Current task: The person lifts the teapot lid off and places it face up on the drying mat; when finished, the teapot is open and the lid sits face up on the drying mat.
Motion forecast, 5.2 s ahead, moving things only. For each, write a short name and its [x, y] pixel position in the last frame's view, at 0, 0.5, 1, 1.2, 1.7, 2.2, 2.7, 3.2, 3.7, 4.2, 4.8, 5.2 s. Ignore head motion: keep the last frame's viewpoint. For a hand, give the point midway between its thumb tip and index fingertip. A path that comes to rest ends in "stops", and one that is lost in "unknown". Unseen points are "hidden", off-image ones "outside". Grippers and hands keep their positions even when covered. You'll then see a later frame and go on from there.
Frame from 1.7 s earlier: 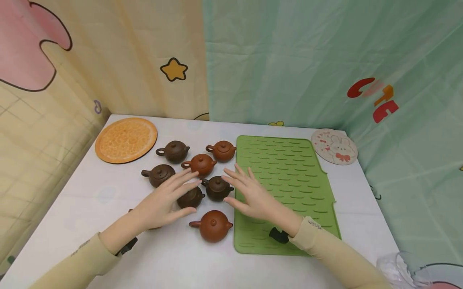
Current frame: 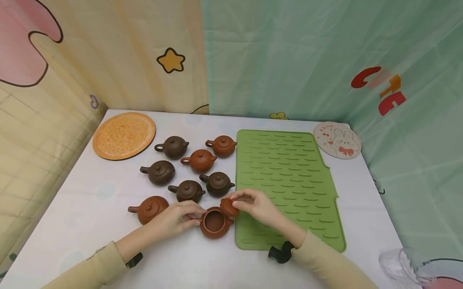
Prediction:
red-brown clay teapot lid: [229, 207] [256, 205] [258, 208] stops
dark brown clay teapot lid: [218, 180] [218, 180] [218, 180] [218, 180] [218, 180] [218, 180] [218, 180] [218, 179] [221, 173] [258, 162] [259, 167] [256, 172]
left hand: [200, 220] [200, 221] [200, 221] [200, 220] [200, 210] [201, 174] [206, 175] [207, 178] stops
right hand: [229, 204] [256, 201] [258, 204] [258, 204] [256, 204] [246, 180] [213, 177] [213, 180] [220, 171] [258, 157] [259, 162] [257, 166]

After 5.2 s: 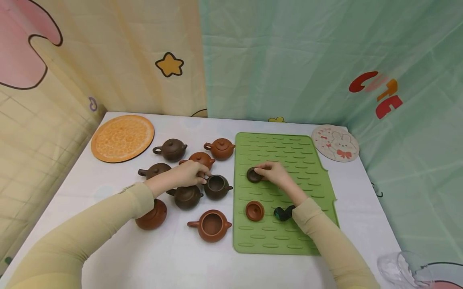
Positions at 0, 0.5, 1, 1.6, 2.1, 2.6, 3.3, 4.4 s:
small red-brown clay teapot lid: [222, 144] [222, 144] [222, 144] [222, 144] [222, 146] [221, 145] [256, 134] [254, 144]
left hand: [206, 182] [206, 179] [206, 160] [207, 140] [210, 146] stops
right hand: [254, 169] [255, 168] [259, 162] [227, 139] [219, 145] [219, 146] [257, 131] [256, 140]

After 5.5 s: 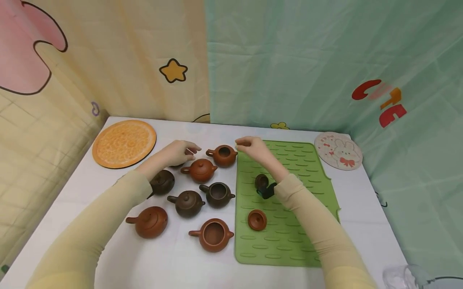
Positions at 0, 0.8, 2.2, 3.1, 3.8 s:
red-brown clay teapot lid: [202, 165] [201, 166] [283, 161] [285, 165] [286, 165]
left hand: [195, 154] [190, 165] [190, 165] [190, 164] [187, 160]
right hand: [234, 144] [197, 165] [285, 156] [288, 158] [291, 159]

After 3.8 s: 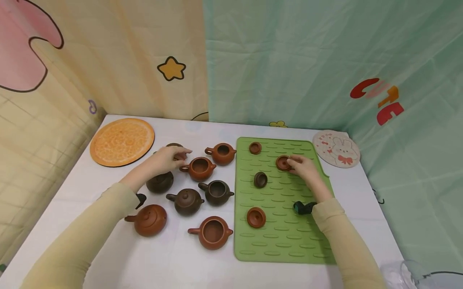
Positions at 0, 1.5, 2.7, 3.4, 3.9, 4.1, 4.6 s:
dark brown clay teapot lid: [187, 197] [186, 197] [275, 174] [292, 190] [289, 200] stops
left hand: [186, 159] [174, 197] [175, 197] [175, 197] [175, 197] [175, 197] [173, 193]
right hand: [290, 157] [181, 199] [276, 172] [294, 183] [290, 194] [290, 195] [290, 191]

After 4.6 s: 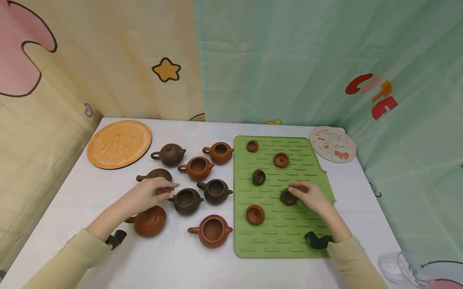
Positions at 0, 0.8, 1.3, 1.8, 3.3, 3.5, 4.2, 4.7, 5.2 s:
red-brown clay teapot lid: [147, 218] [147, 218] [145, 218] [145, 218] [252, 198] [261, 203] [289, 218] [291, 224] [292, 225]
left hand: [172, 193] [134, 218] [131, 221] [132, 221] [133, 221] [133, 221] [133, 220] [133, 219] [129, 205]
right hand: [288, 188] [169, 199] [135, 224] [141, 218] [251, 195] [261, 197] [287, 215] [288, 221] [291, 216]

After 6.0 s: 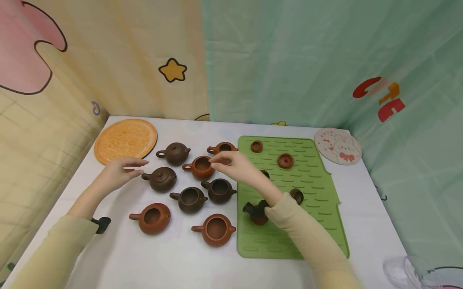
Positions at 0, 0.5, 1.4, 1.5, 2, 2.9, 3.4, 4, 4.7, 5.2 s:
dark brown clay teapot lid: [162, 175] [162, 175] [161, 174] [161, 174] [160, 169] [251, 147] [298, 155] [310, 160] [312, 161] hidden
left hand: [142, 168] [152, 173] [150, 174] [151, 174] [150, 175] [151, 175] [151, 175] [151, 175] [150, 173] [151, 150]
right hand: [209, 165] [159, 168] [155, 176] [156, 177] [157, 169] [250, 143] [300, 150] [314, 154] [317, 153] [284, 137]

